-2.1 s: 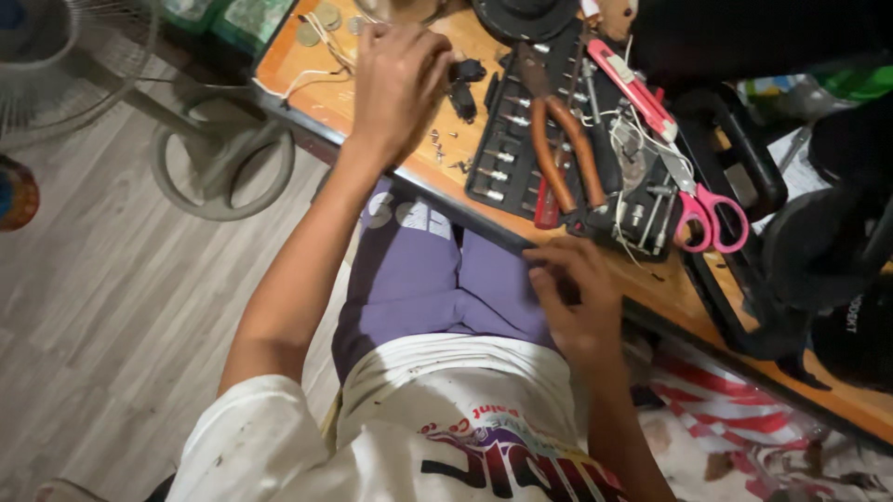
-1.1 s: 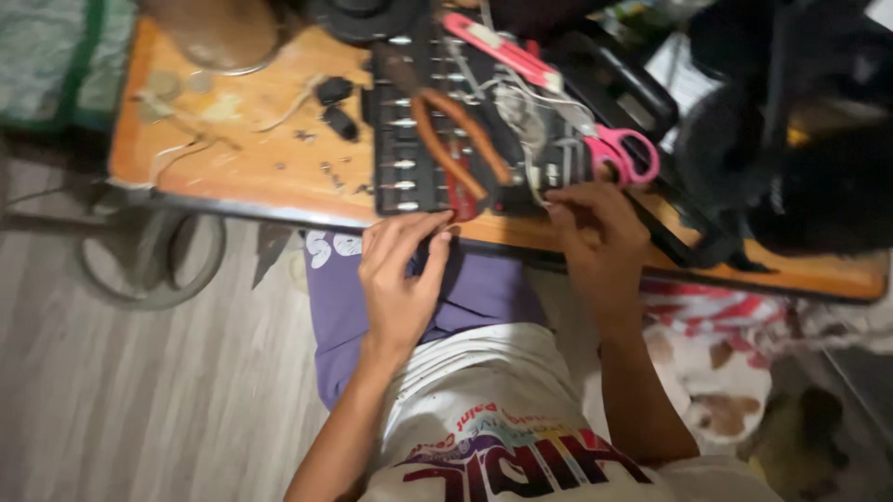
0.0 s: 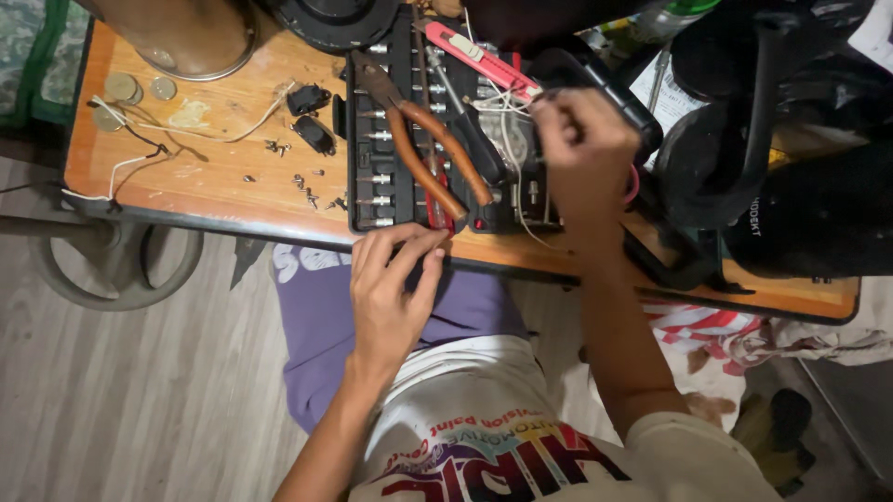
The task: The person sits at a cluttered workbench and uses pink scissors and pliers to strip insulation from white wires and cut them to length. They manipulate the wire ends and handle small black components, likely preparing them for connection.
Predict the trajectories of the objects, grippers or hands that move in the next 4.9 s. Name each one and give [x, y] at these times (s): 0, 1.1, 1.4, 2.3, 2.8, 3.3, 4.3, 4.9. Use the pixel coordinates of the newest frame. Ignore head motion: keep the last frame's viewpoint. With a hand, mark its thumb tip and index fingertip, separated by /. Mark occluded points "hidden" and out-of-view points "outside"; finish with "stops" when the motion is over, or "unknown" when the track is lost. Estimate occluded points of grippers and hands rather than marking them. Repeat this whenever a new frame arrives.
knotted white wires with black ends: [505, 114] [462, 232] [371, 224] [315, 231] [337, 251] [330, 255] [375, 254] [381, 236]
left hand: [439, 251]/[441, 232] [462, 265]/[470, 244] [361, 245]/[366, 225] [283, 244]/[303, 232] [309, 262]/[329, 272] [284, 277]/[327, 277] [346, 330]/[354, 320] [313, 333]/[349, 325]
right hand: [544, 103]/[547, 102] [509, 209]/[505, 218] [438, 271]/[422, 240] [499, 248]/[497, 239] [513, 234]/[503, 238] [513, 267]/[491, 270] [420, 255]/[418, 262] [413, 252]/[413, 261]

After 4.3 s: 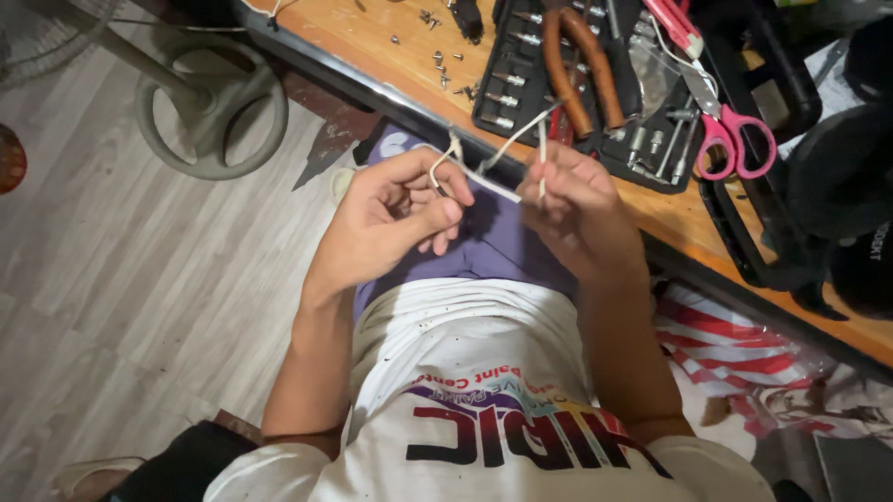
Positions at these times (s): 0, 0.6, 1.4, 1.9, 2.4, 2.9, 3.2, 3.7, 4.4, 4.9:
knotted white wires with black ends: [474, 165] [486, 146] [494, 158] [484, 174] [477, 197] [486, 204] [496, 200] [498, 185] [489, 210] [487, 219]
left hand: [455, 204]/[463, 200] [437, 184]/[470, 192] [445, 205]/[467, 215] [454, 226]/[473, 235] [464, 232]/[474, 249] [458, 234]/[464, 261] [448, 219]/[461, 245] [460, 207]/[467, 203] [456, 202]/[425, 172] [448, 194]/[439, 175]
right hand: [541, 162]/[534, 170] [535, 157]/[530, 168] [533, 163]/[526, 173] [512, 187]/[501, 183] [544, 210]/[548, 161] [496, 205]/[499, 177] [514, 200]/[517, 185] [525, 191]/[527, 182] [500, 210]/[490, 202] [505, 214]/[494, 211]

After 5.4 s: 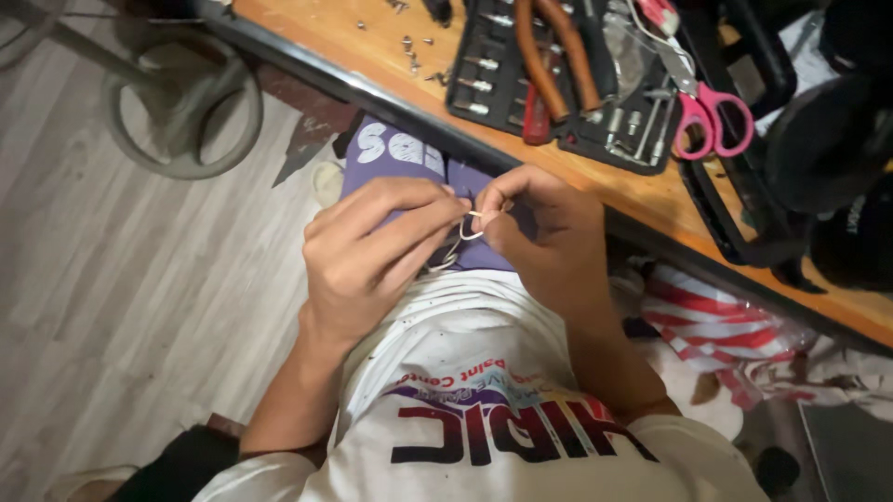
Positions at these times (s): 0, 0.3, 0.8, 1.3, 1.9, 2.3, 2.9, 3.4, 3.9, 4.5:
knotted white wires with black ends: [466, 230] [500, 237] [493, 241] [475, 175] [431, 172] [436, 162] [468, 184] [486, 199] [483, 208] [481, 221]
pink-handled scissors: [698, 102] [698, 102] [698, 102] [681, 104] [682, 118] [696, 168] [543, 243] [535, 240] [540, 238] [549, 244]
left hand: [449, 220]/[450, 203] [453, 242]/[476, 215] [510, 209]/[510, 189] [493, 170]/[515, 158] [472, 157]/[476, 147] [469, 143]/[472, 132] [504, 172]/[506, 156] [516, 192]/[509, 175] [510, 193]/[509, 180] [509, 211]/[514, 201]
right hand: [494, 218]/[493, 213] [512, 223]/[511, 218] [517, 205]/[512, 208] [705, 134]/[709, 124] [694, 142]/[713, 119] [692, 174]/[703, 142] [506, 278]/[524, 231] [502, 261]/[515, 225] [505, 257]/[522, 230] [510, 248]/[541, 223]

